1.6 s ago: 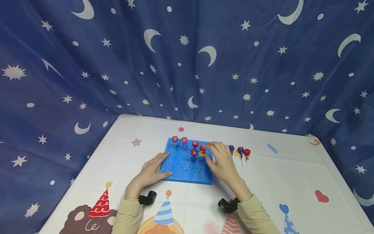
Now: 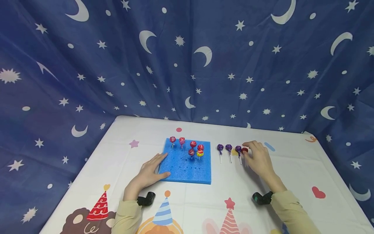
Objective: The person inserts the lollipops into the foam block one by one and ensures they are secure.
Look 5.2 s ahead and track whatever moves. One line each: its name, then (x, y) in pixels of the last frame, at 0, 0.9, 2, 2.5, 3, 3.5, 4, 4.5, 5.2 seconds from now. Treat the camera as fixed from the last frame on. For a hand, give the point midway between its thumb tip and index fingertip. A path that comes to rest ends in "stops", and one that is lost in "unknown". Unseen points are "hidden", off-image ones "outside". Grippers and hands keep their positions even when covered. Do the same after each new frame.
red lollipop: (245, 151) (245, 151) (248, 150) (249, 150) (246, 150) (240, 151) (233, 154) (223, 156) (207, 157)
right hand: (243, 149) (243, 150) (246, 150) (247, 148) (245, 149) (238, 151) (232, 153) (222, 156) (205, 157)

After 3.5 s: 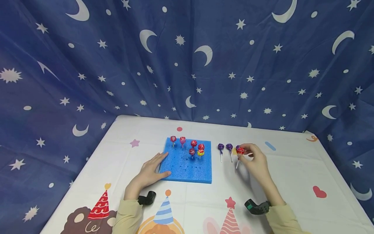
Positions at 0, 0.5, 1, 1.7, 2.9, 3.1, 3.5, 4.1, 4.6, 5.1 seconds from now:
red lollipop: (240, 151) (233, 153) (224, 155) (208, 157) (183, 158) (181, 158) (176, 154) (176, 150) stops
right hand: (239, 151) (232, 153) (223, 155) (206, 157) (182, 159) (179, 158) (174, 154) (174, 149) stops

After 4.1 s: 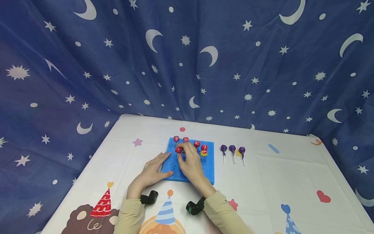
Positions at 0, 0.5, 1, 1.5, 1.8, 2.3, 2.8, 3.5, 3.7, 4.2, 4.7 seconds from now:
right hand: (177, 150) (177, 149) (175, 149) (175, 151) (176, 151) (179, 153) (189, 153) (212, 147) (219, 146) (232, 146) (242, 147)

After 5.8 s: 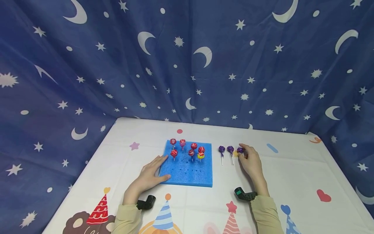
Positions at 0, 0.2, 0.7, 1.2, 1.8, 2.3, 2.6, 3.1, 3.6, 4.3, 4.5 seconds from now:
purple lollipop with reddish top: (240, 150) (240, 151) (242, 152) (243, 153) (242, 152) (236, 153) (232, 153) (227, 153) (223, 154) (207, 159) (199, 161)
right hand: (239, 149) (239, 149) (240, 151) (241, 152) (240, 151) (235, 152) (231, 152) (226, 154) (222, 154) (206, 159) (199, 161)

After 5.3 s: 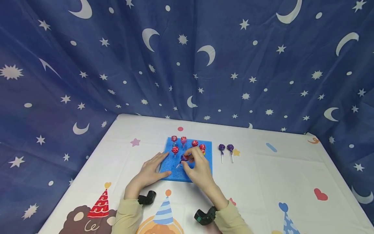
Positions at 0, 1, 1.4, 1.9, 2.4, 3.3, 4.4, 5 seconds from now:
purple lollipop with reddish top: (184, 158) (179, 158) (177, 158) (175, 160) stops
right hand: (182, 159) (176, 159) (174, 159) (172, 160) (171, 163) (190, 152) (225, 146) (231, 145)

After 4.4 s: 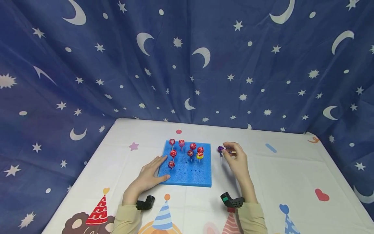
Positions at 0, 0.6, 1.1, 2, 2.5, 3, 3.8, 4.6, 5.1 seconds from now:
purple lollipop: (228, 149) (228, 149) (228, 149) (229, 150) (230, 152) (232, 153) (222, 153) (208, 158) (201, 161)
right hand: (223, 147) (230, 146) (231, 146) (229, 149) (230, 150) (231, 153) (222, 153) (208, 158) (201, 160)

